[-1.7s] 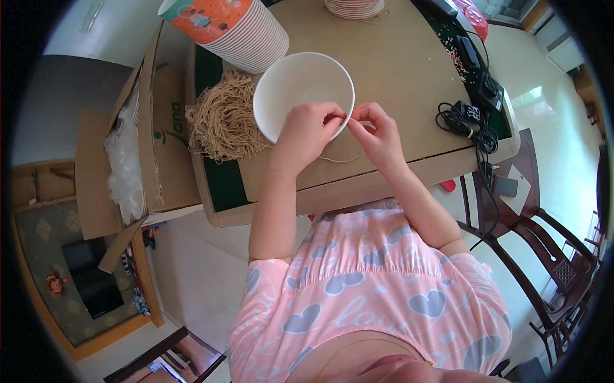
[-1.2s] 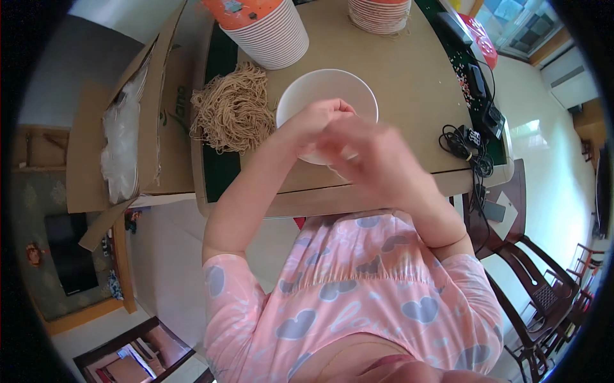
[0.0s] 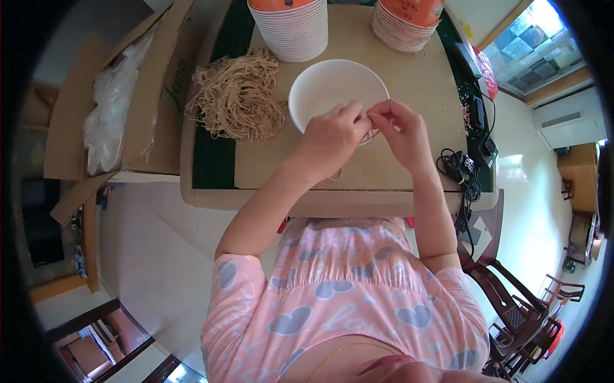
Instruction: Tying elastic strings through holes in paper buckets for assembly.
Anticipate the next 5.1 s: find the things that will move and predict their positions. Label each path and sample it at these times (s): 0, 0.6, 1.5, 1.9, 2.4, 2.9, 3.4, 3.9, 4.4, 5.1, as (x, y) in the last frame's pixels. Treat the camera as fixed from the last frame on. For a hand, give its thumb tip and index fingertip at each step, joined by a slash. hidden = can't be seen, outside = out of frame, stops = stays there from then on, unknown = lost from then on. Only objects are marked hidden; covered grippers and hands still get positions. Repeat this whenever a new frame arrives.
beige elastic string: (338, 176) (330, 171) (334, 148) (328, 152) (351, 123) (350, 120) (342, 123) stops
left hand: (358, 131)/(365, 124) (356, 136)/(351, 128) (360, 111)/(358, 124) (350, 114)/(353, 120) (346, 124)/(343, 122) (346, 124)/(347, 117) (333, 122)/(333, 117) stops
right hand: (373, 117)/(373, 116) (364, 123)/(367, 122) (364, 119)/(368, 117) (361, 124)/(359, 113) (356, 127)/(363, 123) (357, 126)/(361, 122) (349, 133)/(354, 124) stops

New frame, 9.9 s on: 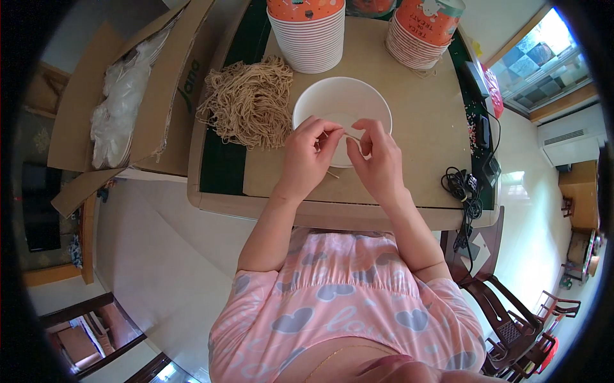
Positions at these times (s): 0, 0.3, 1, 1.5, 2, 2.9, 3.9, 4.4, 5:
orange paper bucket with white interior: (342, 119) (342, 119) (342, 119) (342, 119) (342, 119) (340, 115) (368, 108) (361, 109) (352, 111)
beige elastic string: (345, 134) (346, 133) (348, 127) (362, 124) (381, 139) (372, 132) (355, 142) (476, 197) (413, 177)
left hand: (339, 132)/(338, 129) (340, 132)/(339, 130) (343, 127)/(339, 127) (356, 128)/(352, 126) (380, 135)/(373, 138) (369, 110)/(370, 122) (342, 90)/(354, 89) (390, 151)/(390, 140) (366, 156)/(364, 145)
right hand: (351, 141)/(355, 133) (353, 140)/(354, 138) (351, 140)/(356, 130) (366, 131)/(366, 127) (379, 146)/(382, 142) (373, 156)/(373, 150) (343, 167)/(341, 162) (503, 218)/(474, 218) (451, 197)/(459, 187)

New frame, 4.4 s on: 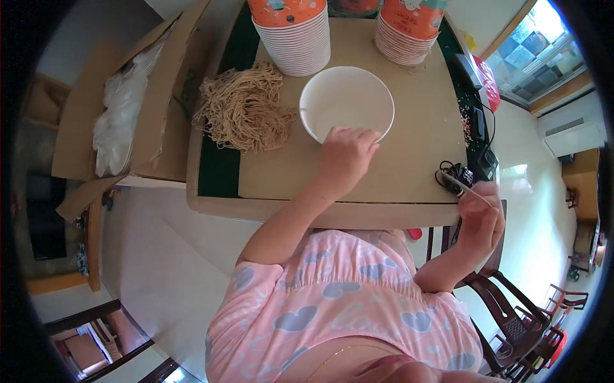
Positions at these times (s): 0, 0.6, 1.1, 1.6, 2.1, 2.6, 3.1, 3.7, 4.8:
orange paper bucket with white interior: (346, 107) (337, 110) (343, 115) (334, 113) (334, 110) (349, 111) (361, 111) (355, 112) (344, 110)
beige elastic string: (465, 188) (399, 171) (400, 200) (361, 146) (359, 136) (361, 147) (384, 157) (386, 153) (376, 151)
left hand: (378, 147)/(376, 137) (353, 153)/(350, 142) (367, 156)/(377, 124) (365, 137)/(364, 129) (363, 137)/(364, 127) (371, 151)/(383, 123) (379, 173)/(396, 147) (389, 146)/(383, 146) (364, 132)/(365, 127)
right hand: (495, 208)/(465, 210) (440, 190)/(447, 179) (440, 250)/(440, 235) (377, 140)/(376, 131) (379, 139)/(380, 130) (383, 145)/(388, 136) (395, 168)/(393, 142) (383, 159)/(388, 156) (386, 145)/(392, 137)

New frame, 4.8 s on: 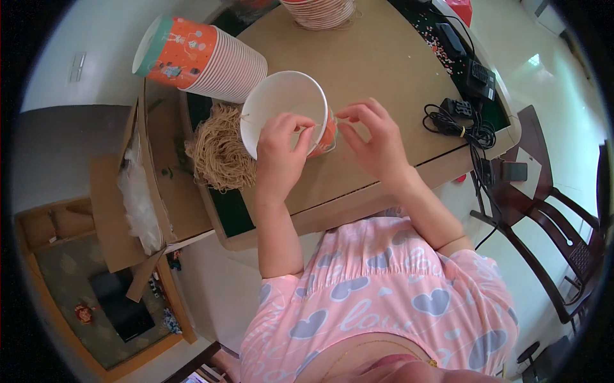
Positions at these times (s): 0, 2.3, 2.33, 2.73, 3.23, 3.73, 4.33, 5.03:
orange paper bucket with white interior: (287, 116) (296, 146) (297, 147) (295, 147) (292, 145) (294, 141) (276, 145) (281, 142)
beige elastic string: (331, 142) (339, 158) (339, 156) (337, 151) (338, 147) (338, 150) (321, 147) (318, 144)
left hand: (310, 130)/(308, 125) (336, 159)/(330, 147) (338, 160)/(332, 147) (330, 151)/(325, 149) (328, 161)/(334, 152) (327, 155)/(327, 151) (313, 138)/(322, 144) (310, 146)/(314, 141)
right hand: (339, 130)/(339, 120) (336, 147)/(336, 142) (336, 147)/(336, 142) (335, 145)/(335, 140) (337, 135)/(333, 132) (337, 135)/(333, 131) (323, 146)/(322, 141) (323, 144)/(321, 138)

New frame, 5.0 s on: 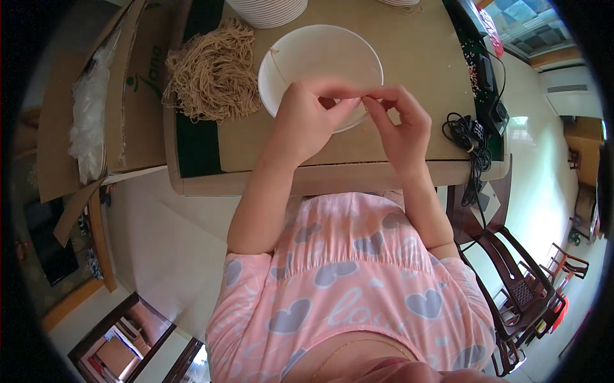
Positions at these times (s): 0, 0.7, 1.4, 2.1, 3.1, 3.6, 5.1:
orange paper bucket with white interior: (321, 79) (319, 78) (318, 76) (318, 76) (318, 76) (313, 86) (324, 91)
beige elastic string: (361, 99) (348, 99) (347, 97) (342, 93) (341, 92) (338, 91) (322, 43)
left hand: (353, 97)/(357, 94) (338, 99)/(336, 94) (338, 101)/(334, 95) (332, 97)/(332, 92) (331, 93)/(328, 90) (326, 89)/(323, 87) (274, 47)/(275, 50)
right hand: (366, 101)/(368, 94) (356, 109)/(360, 96) (357, 105)/(358, 87) (350, 99)/(349, 92) (354, 93)/(355, 92) (352, 99)/(353, 95) (374, 47)/(370, 50)

